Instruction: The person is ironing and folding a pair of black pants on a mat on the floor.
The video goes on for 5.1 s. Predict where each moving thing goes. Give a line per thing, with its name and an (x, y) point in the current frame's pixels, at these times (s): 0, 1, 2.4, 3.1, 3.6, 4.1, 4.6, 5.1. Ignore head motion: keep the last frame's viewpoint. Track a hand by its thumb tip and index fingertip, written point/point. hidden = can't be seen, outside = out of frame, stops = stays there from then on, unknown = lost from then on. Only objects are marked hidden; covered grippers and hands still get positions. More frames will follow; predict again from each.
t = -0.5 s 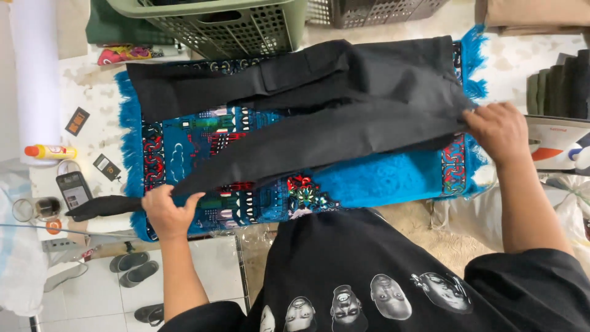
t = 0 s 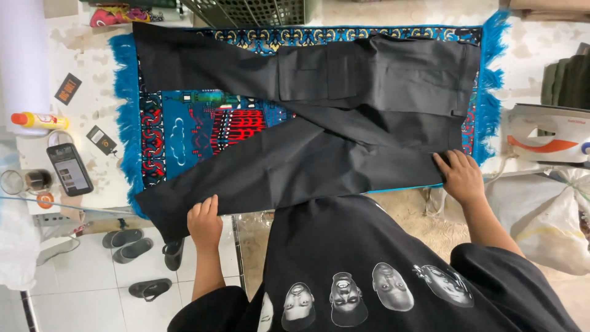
black cargo pants: (327, 122) (326, 122) (314, 122) (317, 122) (322, 123) (332, 116) stops
left hand: (209, 209)/(214, 196) (187, 229)/(178, 206) (148, 203)/(153, 197) (251, 155)/(233, 139) (256, 151)/(234, 137) (257, 153)/(239, 140) (321, 151)/(302, 129) (321, 161)/(309, 142)
right hand: (447, 170)/(435, 153) (465, 180)/(447, 162) (446, 189)/(452, 157) (450, 181)/(452, 159) (418, 128)/(423, 105) (426, 119)/(437, 96) (372, 198)/(360, 190) (394, 160)/(398, 140)

